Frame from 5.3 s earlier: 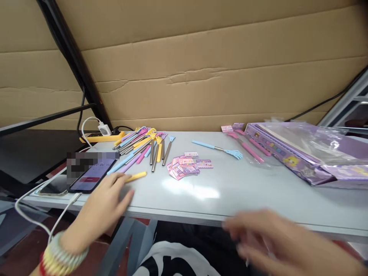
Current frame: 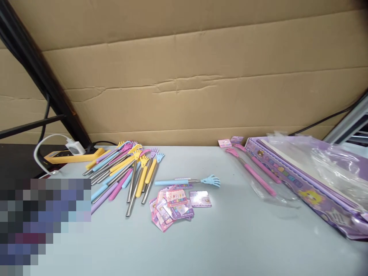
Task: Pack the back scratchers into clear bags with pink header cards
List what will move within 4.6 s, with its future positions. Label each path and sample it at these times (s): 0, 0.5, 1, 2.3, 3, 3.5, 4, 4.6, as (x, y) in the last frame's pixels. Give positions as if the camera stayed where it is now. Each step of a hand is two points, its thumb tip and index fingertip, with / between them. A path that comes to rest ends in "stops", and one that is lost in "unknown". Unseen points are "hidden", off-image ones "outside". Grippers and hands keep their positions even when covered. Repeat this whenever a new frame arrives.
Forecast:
blue telescopic back scratcher: (187, 182) (187, 182) (187, 182) (187, 182) (197, 159) (207, 172) (235, 150) (217, 148)

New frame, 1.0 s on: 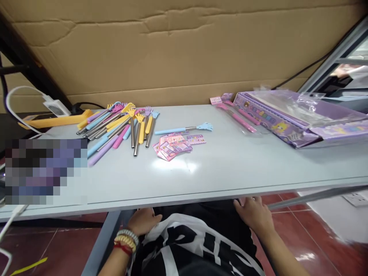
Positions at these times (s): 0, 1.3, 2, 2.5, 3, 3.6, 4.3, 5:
blue telescopic back scratcher: (184, 130) (184, 130) (193, 105) (204, 108) (228, 90) (212, 92) (196, 92) (172, 121)
left hand: (161, 215)/(155, 227) (178, 224)/(177, 217) (172, 113)/(169, 104) (193, 116)/(185, 122) (130, 102)/(124, 107) (100, 99)/(97, 100) (121, 103)/(118, 104) (173, 123)/(165, 120)

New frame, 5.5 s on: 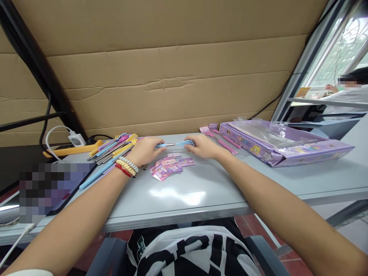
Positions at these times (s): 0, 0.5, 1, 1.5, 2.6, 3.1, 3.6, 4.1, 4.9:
blue telescopic back scratcher: (168, 145) (182, 119) (195, 120) (198, 123) (168, 144) (192, 119) (183, 120) (171, 127) (167, 142)
left hand: (166, 148)/(165, 146) (128, 127)/(128, 129) (123, 129)/(124, 128) (128, 131)/(127, 131) (171, 145)/(169, 143) (122, 126)/(124, 125) (116, 126)/(112, 129) (148, 128)/(137, 138) (163, 146)/(158, 146)
right hand: (185, 146)/(185, 148) (239, 113)/(239, 113) (271, 117)/(274, 116) unknown

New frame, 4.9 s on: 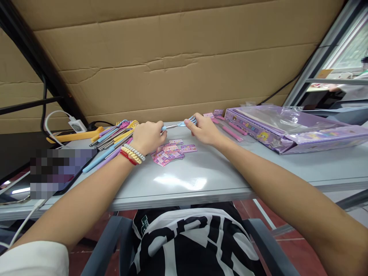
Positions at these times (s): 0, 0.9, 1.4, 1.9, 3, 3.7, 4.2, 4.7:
blue telescopic back scratcher: (168, 127) (165, 137) (166, 140) (166, 140) (167, 140) (171, 143) (165, 126) (150, 119)
clear plastic bag: hidden hidden hidden hidden (262, 100) (175, 103) (185, 141) (192, 144)
left hand: (164, 132)/(159, 132) (165, 139)/(165, 139) (167, 141)/(167, 142) (168, 142)/(168, 143) (169, 141)/(168, 143) (170, 144)/(173, 144) (165, 131)/(170, 124) (161, 124)/(153, 119)
right hand: (184, 120)/(192, 126) (235, 109)/(238, 111) (252, 118)/(256, 117) (251, 122)/(254, 126) (270, 106)/(272, 108) (180, 130)/(187, 134) (186, 148)/(189, 147) (193, 151)/(190, 146)

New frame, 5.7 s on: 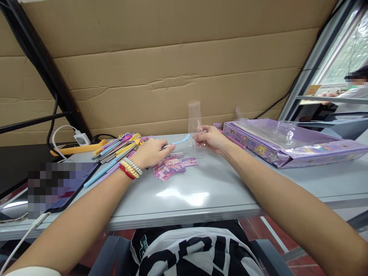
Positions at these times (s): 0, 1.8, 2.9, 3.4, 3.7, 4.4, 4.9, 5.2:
blue telescopic back scratcher: (167, 146) (168, 144) (176, 143) (172, 143) (172, 143) (173, 144) (176, 145) (187, 139)
clear plastic bag: (196, 127) (199, 137) (202, 125) (199, 123) (199, 124) (192, 131) (193, 130) (207, 120)
left hand: (175, 146)/(165, 155) (169, 145)/(170, 146) (174, 144)/(176, 145) (172, 145)/(172, 151) (172, 145)/(171, 152) (175, 145)/(173, 153) (178, 148)/(180, 150) (174, 157)/(170, 160)
right hand: (194, 141)/(196, 130) (204, 146)/(206, 148) (204, 119)/(196, 115) (202, 119)/(194, 118) (199, 121)/(192, 119) (187, 130)/(184, 133) (188, 129)/(185, 135) (201, 117)/(195, 124)

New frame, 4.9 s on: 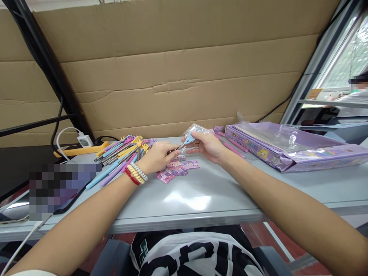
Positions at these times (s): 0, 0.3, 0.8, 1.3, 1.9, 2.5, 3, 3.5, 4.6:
blue telescopic back scratcher: (178, 148) (189, 141) (199, 138) (193, 140) (173, 146) (165, 139) (167, 145) (165, 140) (165, 140)
clear plastic bag: (195, 133) (209, 123) (215, 124) (195, 125) (164, 137) (153, 133) (158, 139) stops
left hand: (180, 151)/(182, 153) (176, 159)/(171, 163) (179, 154)/(177, 158) (179, 143)/(172, 148) (171, 137)/(163, 134) (163, 132)/(158, 133) (164, 134)/(158, 134) (167, 135)/(161, 135) (173, 140)/(171, 143)
right hand: (190, 132)/(187, 138) (203, 121)/(198, 127) (184, 141)/(181, 146) (184, 156)/(189, 163) (183, 160)/(191, 166) (188, 158)/(186, 156) (187, 168)/(185, 163) (184, 165)/(183, 159) (185, 157)/(185, 158)

